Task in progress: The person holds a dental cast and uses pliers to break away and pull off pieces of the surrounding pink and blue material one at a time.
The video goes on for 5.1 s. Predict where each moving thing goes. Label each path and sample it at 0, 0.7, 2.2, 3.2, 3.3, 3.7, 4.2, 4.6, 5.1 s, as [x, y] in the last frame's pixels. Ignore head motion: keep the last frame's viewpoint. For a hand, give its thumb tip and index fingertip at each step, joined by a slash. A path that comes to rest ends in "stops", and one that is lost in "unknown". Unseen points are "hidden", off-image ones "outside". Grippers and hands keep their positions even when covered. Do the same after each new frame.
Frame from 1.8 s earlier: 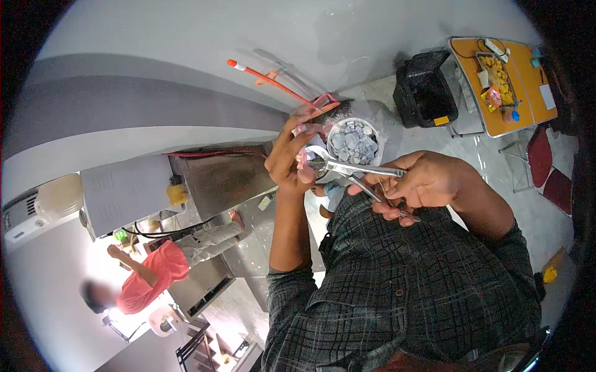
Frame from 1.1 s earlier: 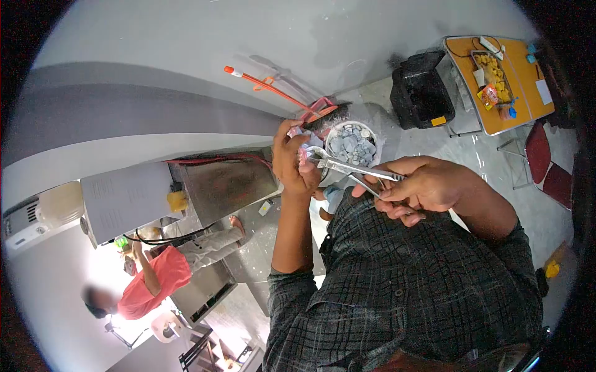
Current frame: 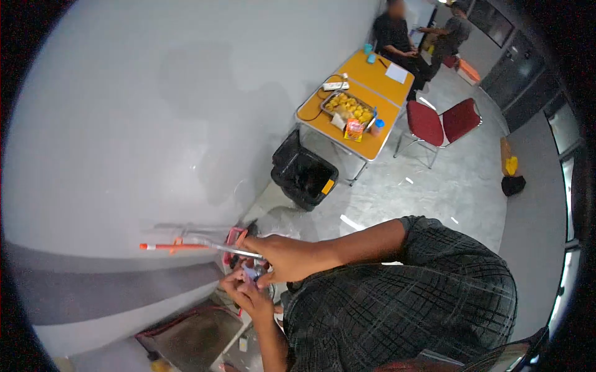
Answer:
steel pliers: [222, 247] [222, 274] [238, 257] [257, 299] [259, 301] [246, 322] [243, 316] [246, 296] [253, 284]
pink and blue dental cast: [248, 274] [240, 289] [210, 313] [201, 318] [203, 320] [204, 333] [210, 327] [213, 304] [216, 296]
left hand: [240, 279]/[242, 274] [236, 289]/[242, 287] [194, 318]/[195, 293] [177, 336]/[180, 303] [181, 338]/[181, 303] [214, 342]/[182, 322] [223, 331]/[189, 318] [226, 306]/[200, 291] [207, 292]/[202, 284]
right hand: [260, 280]/[237, 244] [249, 289]/[237, 276] [262, 280]/[241, 259] [296, 300]/[262, 295] [299, 303]/[269, 300] [271, 313]/[253, 327] [278, 325]/[264, 327] [269, 310]/[272, 311] [271, 291]/[278, 283]

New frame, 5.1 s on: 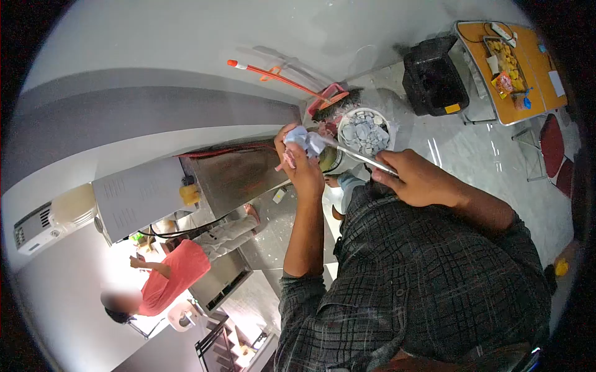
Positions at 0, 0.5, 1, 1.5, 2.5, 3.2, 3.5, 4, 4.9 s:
steel pliers: [356, 155] [326, 116] [316, 136] [314, 146] [321, 136] [329, 114] [331, 115] [351, 167] [347, 169]
pink and blue dental cast: [303, 145] [316, 149] [313, 157] [328, 163] [328, 163] [319, 157] [315, 152] [297, 156] [301, 153]
left hand: [296, 137]/[292, 124] [326, 148]/[307, 126] [328, 156]/[309, 134] [346, 159]/[324, 131] [339, 172]/[327, 142] [302, 168]/[311, 132] [299, 149]/[314, 127] [281, 149]/[296, 139] [295, 143]/[297, 143]
right hand: [374, 177]/[383, 170] [338, 161]/[347, 136] [341, 162]/[348, 149] [340, 154]/[344, 139] [354, 164]/[353, 150] [342, 171]/[342, 144] [339, 159]/[338, 146] [384, 186]/[354, 162] [360, 180]/[351, 176]

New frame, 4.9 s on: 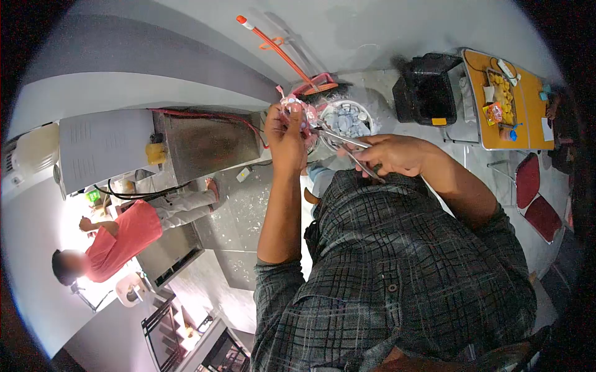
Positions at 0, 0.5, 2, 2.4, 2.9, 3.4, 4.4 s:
steel pliers: [342, 142] [343, 135] [356, 130] [342, 141] [338, 138] [341, 131] [363, 111]
pink and blue dental cast: [298, 116] [303, 110] [298, 103] [296, 112] [298, 115] [301, 109] [305, 86]
left hand: [295, 103]/[295, 104] [299, 97]/[299, 102] [266, 91]/[293, 74] [263, 97]/[291, 92] [278, 97]/[296, 95] [280, 92]/[297, 90] [307, 73]/[310, 68]
right hand: [356, 156]/[342, 152] [365, 185]/[361, 166] [381, 167]/[353, 143] [371, 168]/[342, 153] [362, 164]/[342, 154] [374, 171]/[360, 157] [389, 134]/[389, 126]

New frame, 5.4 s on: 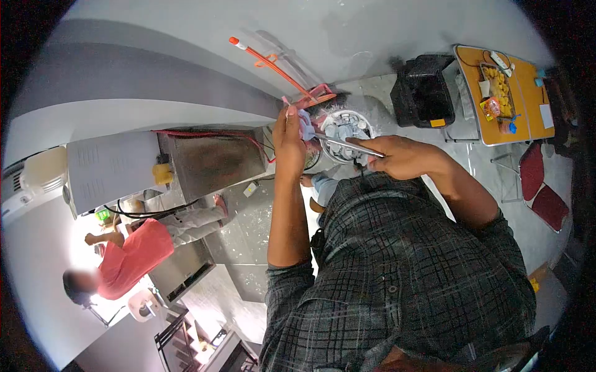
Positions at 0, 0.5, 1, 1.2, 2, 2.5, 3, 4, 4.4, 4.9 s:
steel pliers: [346, 144] [340, 146] [356, 141] [346, 139] [339, 149] [335, 149] [355, 147] [352, 147] [338, 95] [338, 86]
pink and blue dental cast: [303, 124] [302, 124] [293, 120] [284, 118] [286, 125] [283, 125] [275, 128] [284, 136] [325, 150] [317, 156]
left hand: [290, 105]/[306, 104] [292, 108]/[307, 108] [278, 109]/[290, 98] [253, 116]/[272, 93] [289, 120]/[277, 104] [283, 119]/[274, 102] [260, 124]/[261, 101] [272, 133]/[276, 108] [306, 145]/[310, 126] [324, 168]/[315, 151]
right hand: [374, 165]/[347, 142] [365, 167]/[355, 156] [378, 157]/[378, 151] [367, 158]/[354, 145] [365, 175]/[339, 163] [362, 179]/[340, 164] [381, 175]/[357, 149] [378, 180]/[351, 166] [342, 159]/[337, 123] [338, 164]/[329, 118]

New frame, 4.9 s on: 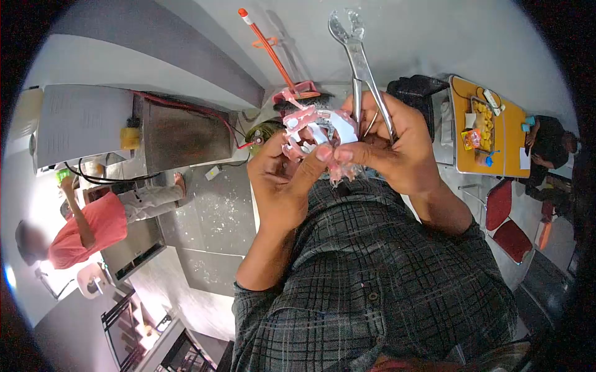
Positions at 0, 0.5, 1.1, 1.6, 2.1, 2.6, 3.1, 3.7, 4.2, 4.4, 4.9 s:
steel pliers: [360, 71] [355, 80] [358, 80] [353, 87] [356, 84] [353, 81] [358, 77] [371, 72] [356, 72] [355, 71] [356, 67]
pink and blue dental cast: [319, 136] [316, 141] [312, 146] [307, 151] [310, 148] [310, 144] [310, 138] [318, 126] [316, 125] [315, 124] [304, 119]
left hand: [325, 149]/[317, 130] [298, 154]/[302, 133] [282, 163]/[289, 147] [295, 146]/[287, 128] [303, 157]/[282, 123] [301, 160]/[283, 125] [292, 143]/[287, 135] [289, 153]/[286, 127] [286, 151]/[284, 131] [286, 149]/[283, 130] [278, 141]/[274, 124]
right hand: [342, 148]/[340, 100] [346, 136]/[335, 108] [346, 152]/[337, 121] [331, 173]/[332, 135] [342, 147]/[338, 126] [342, 141]/[338, 121] [341, 142]/[337, 118] [349, 125]/[349, 102] [349, 114]/[338, 99] [348, 114]/[336, 100] [335, 117]/[335, 98]

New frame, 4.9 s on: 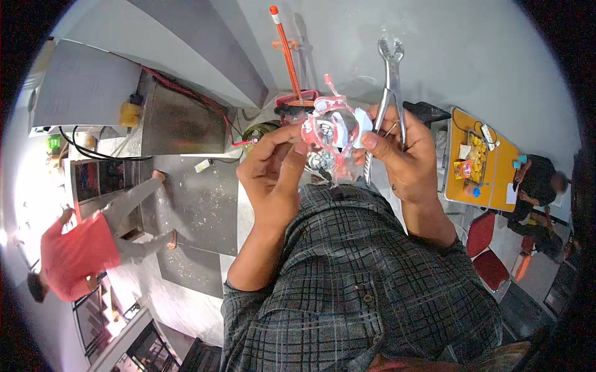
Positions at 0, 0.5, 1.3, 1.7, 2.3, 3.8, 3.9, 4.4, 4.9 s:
steel pliers: [392, 91] [394, 104] [390, 130] [385, 148] [377, 189] [306, 173] [305, 174] [305, 177] [305, 166]
pink and blue dental cast: [333, 128] [328, 140] [327, 154] [317, 156] [301, 176] [247, 140] [246, 141] [247, 145] [250, 140]
left hand: [305, 145]/[303, 127] [308, 138]/[299, 130] [305, 149]/[302, 149] [305, 158]/[297, 151] [278, 166]/[268, 161] [224, 148]/[225, 128] [225, 150]/[225, 136] [237, 158]/[235, 141] [248, 148]/[250, 130]
right hand: [365, 133]/[364, 115] [349, 159]/[361, 130] [341, 177]/[355, 154] [338, 181]/[353, 158] [325, 193]/[332, 177] [340, 208]/[304, 175] [339, 209]/[305, 179] [343, 207]/[308, 185] [326, 194]/[301, 185]

